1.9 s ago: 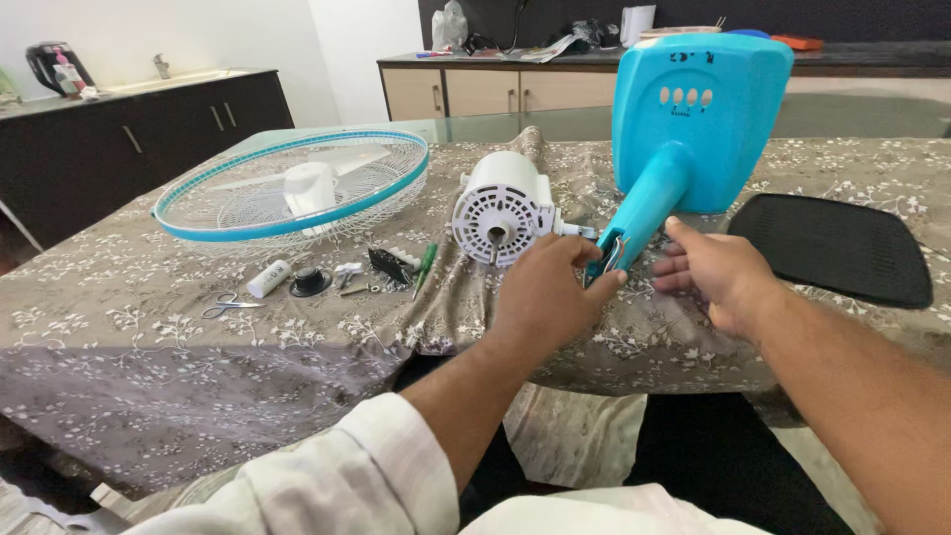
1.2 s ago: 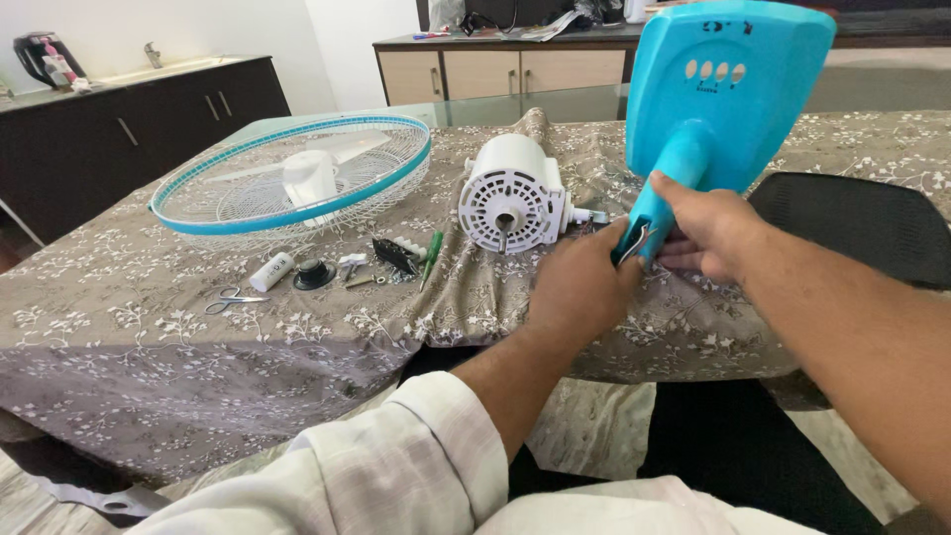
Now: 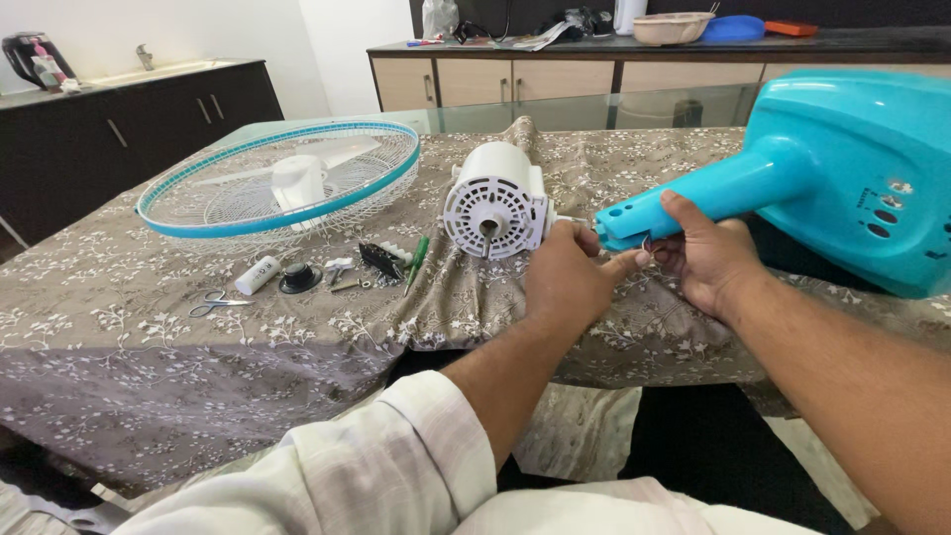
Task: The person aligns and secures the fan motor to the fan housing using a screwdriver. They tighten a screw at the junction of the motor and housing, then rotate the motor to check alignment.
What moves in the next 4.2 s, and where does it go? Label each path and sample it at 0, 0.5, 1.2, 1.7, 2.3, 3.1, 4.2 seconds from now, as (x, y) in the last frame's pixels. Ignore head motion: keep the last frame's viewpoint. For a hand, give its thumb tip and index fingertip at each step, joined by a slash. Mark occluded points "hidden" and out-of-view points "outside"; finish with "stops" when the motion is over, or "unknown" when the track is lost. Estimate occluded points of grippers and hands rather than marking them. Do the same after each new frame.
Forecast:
bundle of thin motor wires: (648, 245) (639, 243) (644, 241) (627, 245) (639, 241) (651, 265) (655, 276)
left hand: (646, 260)/(586, 249) (648, 264)/(630, 262) (648, 250)/(638, 251) (614, 257)/(612, 252) (620, 259)/(617, 265) (633, 277)/(632, 286) (641, 276)/(635, 269)

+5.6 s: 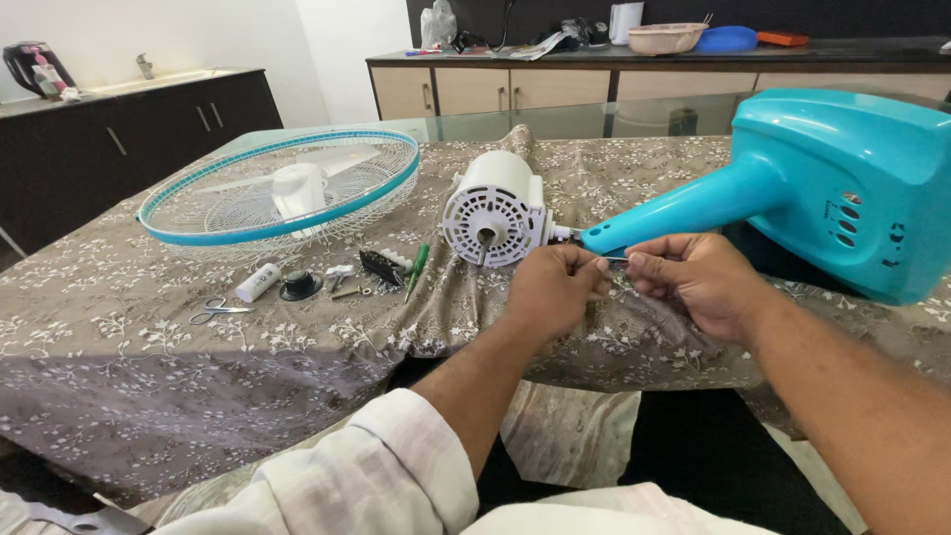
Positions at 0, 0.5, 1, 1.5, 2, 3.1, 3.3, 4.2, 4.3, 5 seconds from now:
bundle of thin motor wires: (614, 260) (616, 268) (616, 270) (619, 266) (621, 270) (609, 245) (617, 248) (619, 257) (640, 253) (601, 274)
left hand: (610, 261)/(609, 272) (610, 271)/(608, 282) (621, 273)/(610, 276) (613, 270)/(608, 275) (622, 273)/(612, 277) (598, 259)/(600, 272) (605, 261)/(602, 276) (615, 263)/(615, 275) (627, 263)/(628, 278) (620, 277)/(611, 284)
right hand: (639, 257)/(631, 258) (636, 267)/(632, 260) (636, 269)/(631, 261) (636, 276)/(630, 262) (635, 262)/(631, 269) (712, 187)/(694, 203) (711, 188)/(687, 207) (703, 191)/(677, 208) (701, 192)/(677, 207) (698, 223)/(673, 210)

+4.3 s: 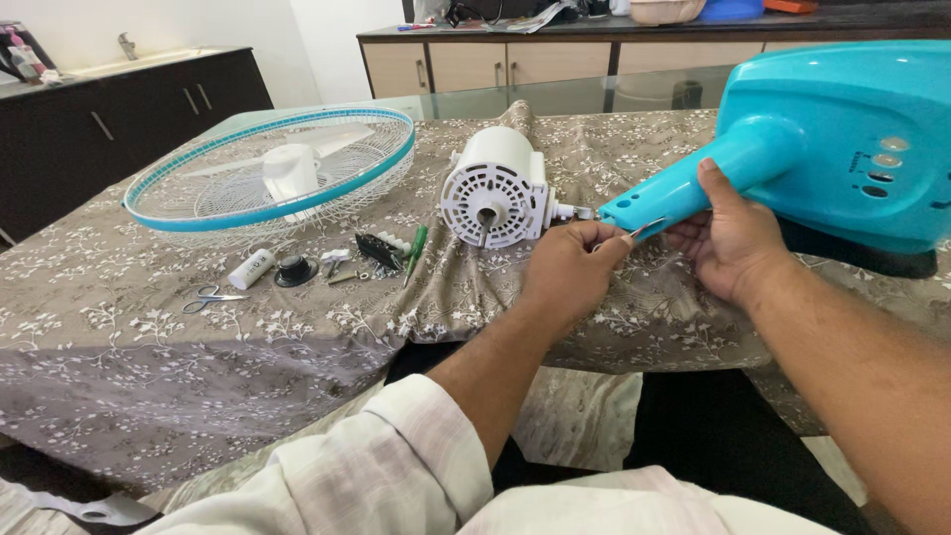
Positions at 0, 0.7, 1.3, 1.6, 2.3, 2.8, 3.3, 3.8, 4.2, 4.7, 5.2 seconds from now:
turquoise fan stand housing: (777, 152) (792, 142) (788, 137) (768, 130) (736, 120) (741, 127) (738, 129) (743, 125) stops
bundle of thin motor wires: (642, 229) (601, 251) (637, 195) (613, 181) (607, 202) (613, 205) stops
left hand: (629, 239)/(630, 254) (622, 253)/(612, 261) (621, 200)/(620, 210) (597, 177)/(598, 181) (600, 206)/(596, 222) (593, 215)/(608, 227) (604, 213)/(598, 226) (607, 218)/(604, 226) (606, 227)/(604, 218) (604, 223)/(605, 212) (605, 226)/(596, 221)
right hand: (706, 163)/(680, 180) (704, 195)/(677, 183) (694, 150)/(666, 173) (672, 128)/(636, 140) (655, 150)/(634, 171) (648, 175)/(634, 182) (649, 179)/(639, 182) (649, 178)/(638, 184) (651, 177)/(642, 181) stops

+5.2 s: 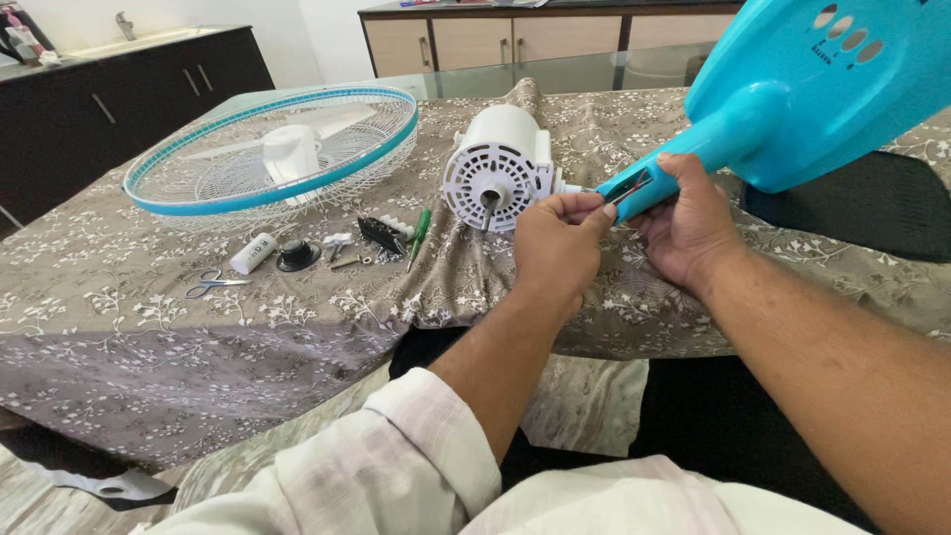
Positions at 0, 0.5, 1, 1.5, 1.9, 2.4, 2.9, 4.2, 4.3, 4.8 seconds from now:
turquoise fan stand housing: (767, 107) (769, 105) (772, 94) (776, 95) (788, 97) (778, 95) (772, 94) (782, 102) (784, 112) (789, 108)
left hand: (613, 211)/(603, 206) (605, 217)/(587, 200) (606, 204)/(561, 170) (623, 196)/(578, 189) (624, 232)/(613, 191) (614, 213)/(575, 191) (613, 193)/(543, 180) (611, 192)/(564, 179) (616, 217)/(563, 183) (603, 226)/(590, 224)

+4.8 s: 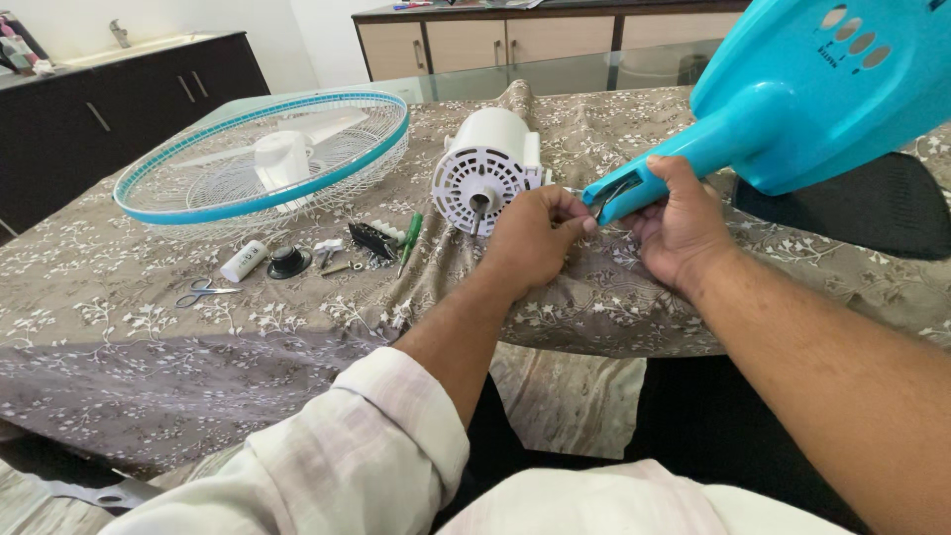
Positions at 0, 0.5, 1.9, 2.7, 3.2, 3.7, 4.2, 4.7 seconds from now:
turquoise fan stand housing: (770, 107) (789, 113) (819, 136) (818, 141) (812, 141) (812, 141) (806, 140) (797, 141)
bundle of thin motor wires: (603, 202) (599, 207) (610, 199) (603, 194) (600, 194) (596, 194) (592, 190) (590, 186)
left hand: (591, 227)/(578, 225) (572, 218)/(564, 209) (584, 195)/(586, 202) (574, 179)/(584, 192) (570, 194)/(586, 202) (548, 169)/(568, 200) (531, 155)/(567, 177) (548, 155)/(568, 169)
right hand: (656, 160)/(649, 163) (650, 174)/(652, 164) (663, 179)/(667, 168) (650, 178)/(653, 165) (648, 176)/(652, 167) stops

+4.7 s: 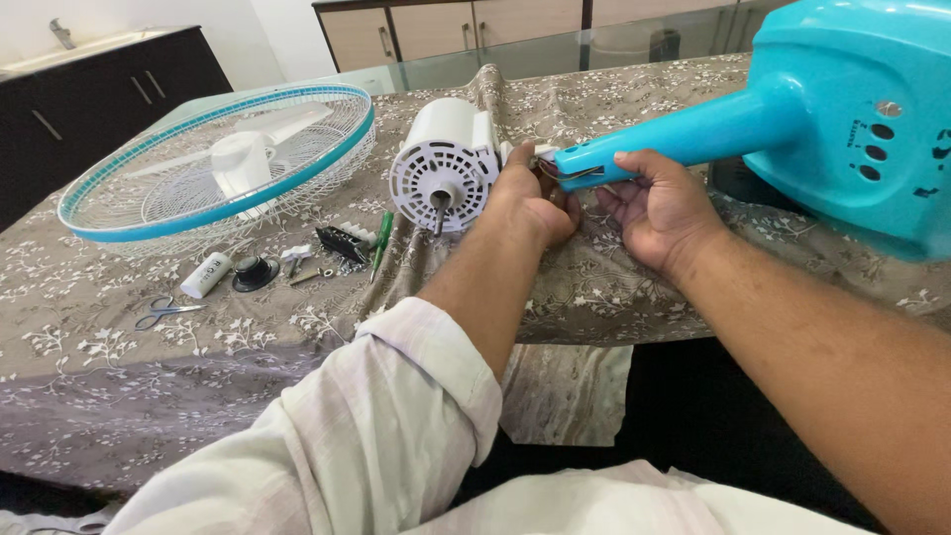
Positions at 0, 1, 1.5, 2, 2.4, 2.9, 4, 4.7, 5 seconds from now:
turquoise fan stand housing: (785, 114) (760, 101) (731, 100) (721, 89) (710, 100) (714, 100) (697, 114) stops
white fan motor: (447, 168) (445, 168) (444, 166) (444, 170) (441, 168) (442, 165) (428, 176) stops
bundle of thin motor wires: (569, 174) (566, 148) (552, 154) (553, 152) (546, 151) (545, 151) (539, 170) stops
left hand: (524, 143)/(545, 157) (521, 140)/(542, 145) (521, 144)/(538, 150) (524, 151)/(538, 154) (524, 150)/(542, 154) (514, 145)/(539, 154) (460, 225)/(462, 228) (316, 285)/(316, 265) (327, 280)/(327, 272)
right hand: (624, 156)/(626, 147) (614, 129)/(617, 122) (591, 135)/(586, 128) (586, 131)/(579, 125) (577, 124)/(563, 132) (596, 115)/(568, 132) (567, 139)/(576, 165) (424, 263)/(452, 266) (430, 251)/(459, 262)

